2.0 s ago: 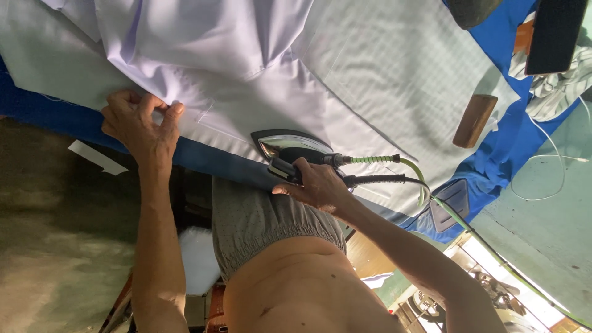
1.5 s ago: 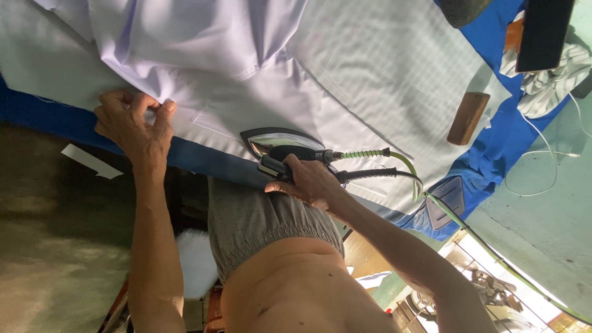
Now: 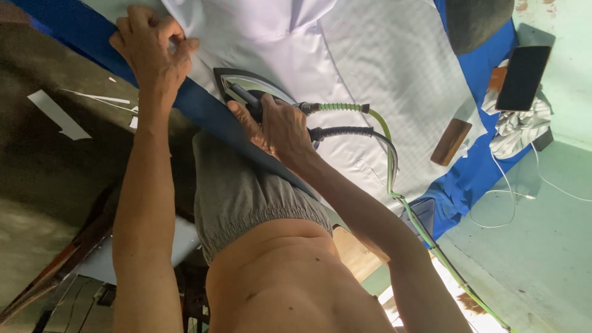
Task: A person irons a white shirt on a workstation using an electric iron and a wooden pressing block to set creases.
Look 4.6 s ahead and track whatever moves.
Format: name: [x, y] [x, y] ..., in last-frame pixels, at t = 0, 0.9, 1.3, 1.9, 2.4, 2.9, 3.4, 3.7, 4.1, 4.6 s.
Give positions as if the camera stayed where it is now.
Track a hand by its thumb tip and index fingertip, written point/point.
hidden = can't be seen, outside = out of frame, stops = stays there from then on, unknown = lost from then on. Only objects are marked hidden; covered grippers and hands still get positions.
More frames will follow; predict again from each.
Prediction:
black and silver steam iron: [259, 102] [263, 110] [258, 107] [265, 108] [285, 120] [290, 115] [267, 90] [281, 103] [315, 139] [286, 109]
left hand: [188, 42]/[174, 49] [191, 43]/[175, 49] [197, 45]/[180, 50] [193, 44]/[180, 47] [205, 40]/[179, 47] [201, 38]/[179, 50] [200, 38]/[176, 44] [207, 56]/[195, 56] [221, 65]/[210, 83] [213, 68]/[204, 79]
right hand: [233, 107]/[263, 117] [273, 103]/[238, 97] [243, 139]/[252, 86] [258, 146]/[266, 87] [254, 132]/[272, 124] [262, 143]/[284, 130] [232, 111]/[259, 107] [247, 126]/[273, 123] [292, 159]/[310, 155] [254, 132]/[278, 128]

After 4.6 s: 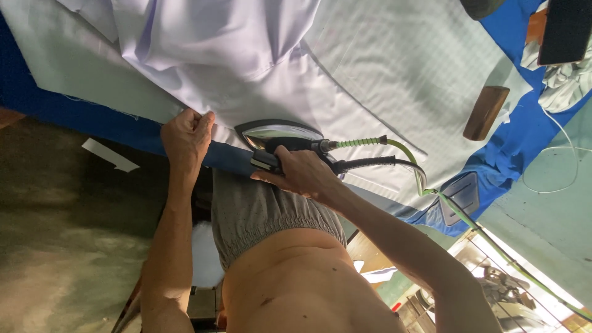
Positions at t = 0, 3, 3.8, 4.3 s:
black and silver steam iron: [283, 146] [287, 145] [257, 137] [317, 157]
brown wooden pressing block: [486, 113] [402, 30] [136, 120] [225, 139]
left hand: [209, 116]/[205, 128] [366, 49]/outside [152, 141]/[121, 100] [236, 155]/[228, 118]
right hand: [256, 180]/[279, 164] [270, 168]/[268, 173] [242, 167]/[253, 160] [306, 188]/[311, 177]

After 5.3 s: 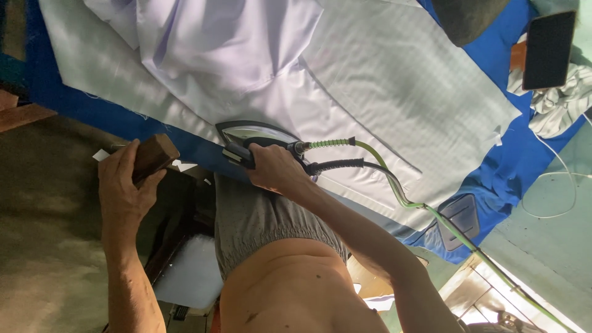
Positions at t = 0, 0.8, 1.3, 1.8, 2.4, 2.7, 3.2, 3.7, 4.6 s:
black and silver steam iron: [261, 146] [289, 161] [335, 179] [345, 180] [304, 144] [286, 110] [276, 121] [289, 143] [349, 178]
brown wooden pressing block: [151, 156] [185, 153] [240, 133] [313, 110] [371, 105] [371, 105] [371, 105] [371, 105] [396, 74]
left hand: [165, 174]/[136, 142] [199, 170]/[179, 137] [254, 148]/[254, 123] [328, 126]/[331, 98] [151, 34]/[148, 31] [159, 18]/[151, 1] [306, 20]/outside [367, 91]/[381, 79] [387, 86]/[413, 89]
right hand: [248, 169]/[256, 163] [278, 183]/[282, 179] [323, 203]/[333, 199] [330, 198]/[339, 197] [309, 133]/[293, 153] [297, 100]/[274, 123] [277, 100]/[264, 122] [296, 124]/[274, 146] [374, 163]/[343, 173]

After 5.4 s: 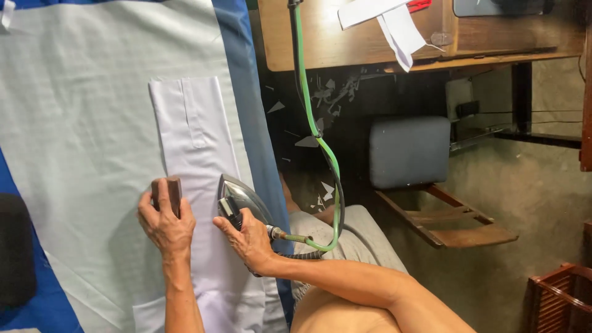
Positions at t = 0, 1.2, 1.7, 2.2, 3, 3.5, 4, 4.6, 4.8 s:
black and silver steam iron: [244, 215] [241, 174] [221, 117] [209, 95] [197, 61] [160, 5] [141, 8] [190, 74] [206, 171]
brown wooden pressing block: [166, 202] [169, 198] [169, 198] [165, 197] [227, 184] [214, 115] [195, 94] [145, 196] [139, 213]
left hand: [179, 197]/[161, 182] [203, 88]/[213, 69] [173, 51]/[166, 27] [173, 186]/[151, 177] [232, 182]/[220, 172] [221, 109]/[205, 95] [194, 86]/[189, 72] [159, 190]/[123, 178] [184, 231]/[165, 238]
right hand: [218, 222]/[240, 223] [210, 181]/[236, 196] [192, 109]/[218, 130] [176, 69]/[203, 85] [162, 43]/[193, 53] [120, 3]/[153, 8] [113, 5]/[138, 8] [179, 82]/[200, 64] [227, 187]/[218, 158]

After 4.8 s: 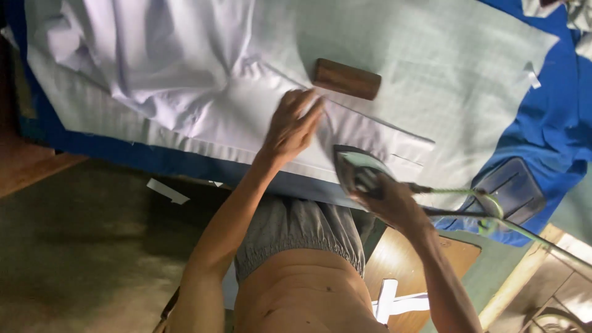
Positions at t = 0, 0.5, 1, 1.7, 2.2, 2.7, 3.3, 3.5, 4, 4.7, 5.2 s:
black and silver steam iron: [368, 180] [255, 148] [223, 143] [249, 151] [249, 149] [225, 144] [242, 153] [243, 150] [344, 171] [321, 117] [309, 105]
brown wooden pressing block: [346, 80] [346, 80] [346, 80] [346, 80] [346, 80] [346, 80] [354, 78] [341, 56] [241, 146] stops
left hand: [314, 115]/[324, 101] [198, 129]/[161, 116] [162, 131]/[138, 118] [164, 118]/[145, 102] [152, 108]/[134, 90] [174, 83]/[164, 62] [348, 96]/[369, 59] [335, 77]/[360, 39] [254, 161]/[260, 135] [245, 57]/[237, 50] [250, 59]/[242, 48]
right hand: [349, 195]/[370, 192] [235, 180]/[262, 163] [198, 168]/[225, 158] [219, 180]/[251, 171] [219, 178]/[247, 167] [188, 177]/[220, 162] [218, 170]/[211, 157] [220, 172]/[217, 168] [316, 189]/[332, 186] [300, 134]/[312, 134] [287, 128]/[297, 125]

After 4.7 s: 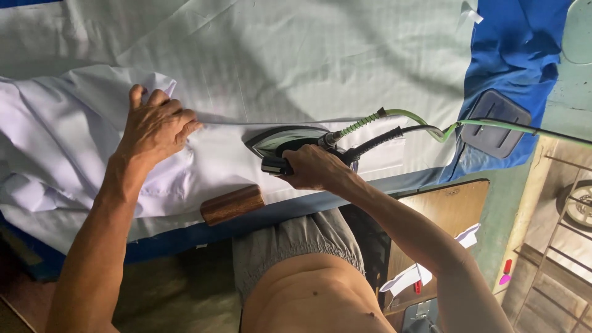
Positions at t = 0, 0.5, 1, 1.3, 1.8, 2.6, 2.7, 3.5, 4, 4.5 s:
black and silver steam iron: [292, 152] [276, 145] [277, 144] [276, 144] [292, 142] [262, 145] [270, 149] [330, 153] [313, 132] [308, 133]
brown wooden pressing block: [232, 204] [232, 204] [232, 204] [232, 204] [232, 204] [232, 204] [232, 204] [248, 203] [272, 183] [272, 183]
left hand: [198, 127]/[188, 122] [203, 128]/[192, 121] [197, 128]/[190, 123] [198, 129]/[190, 123] [200, 123]/[192, 122] [196, 115]/[189, 116] [197, 118]/[192, 116] [264, 211]/[264, 190] [222, 129]/[220, 113] [204, 127]/[195, 135]
right hand: [280, 177]/[291, 170] [266, 176]/[274, 168] [265, 177]/[273, 167] [264, 177]/[272, 167] [275, 174]/[291, 166] [251, 179]/[263, 171] [262, 182]/[271, 177] [317, 178]/[334, 169] [305, 158]/[316, 151] [305, 159]/[310, 154]

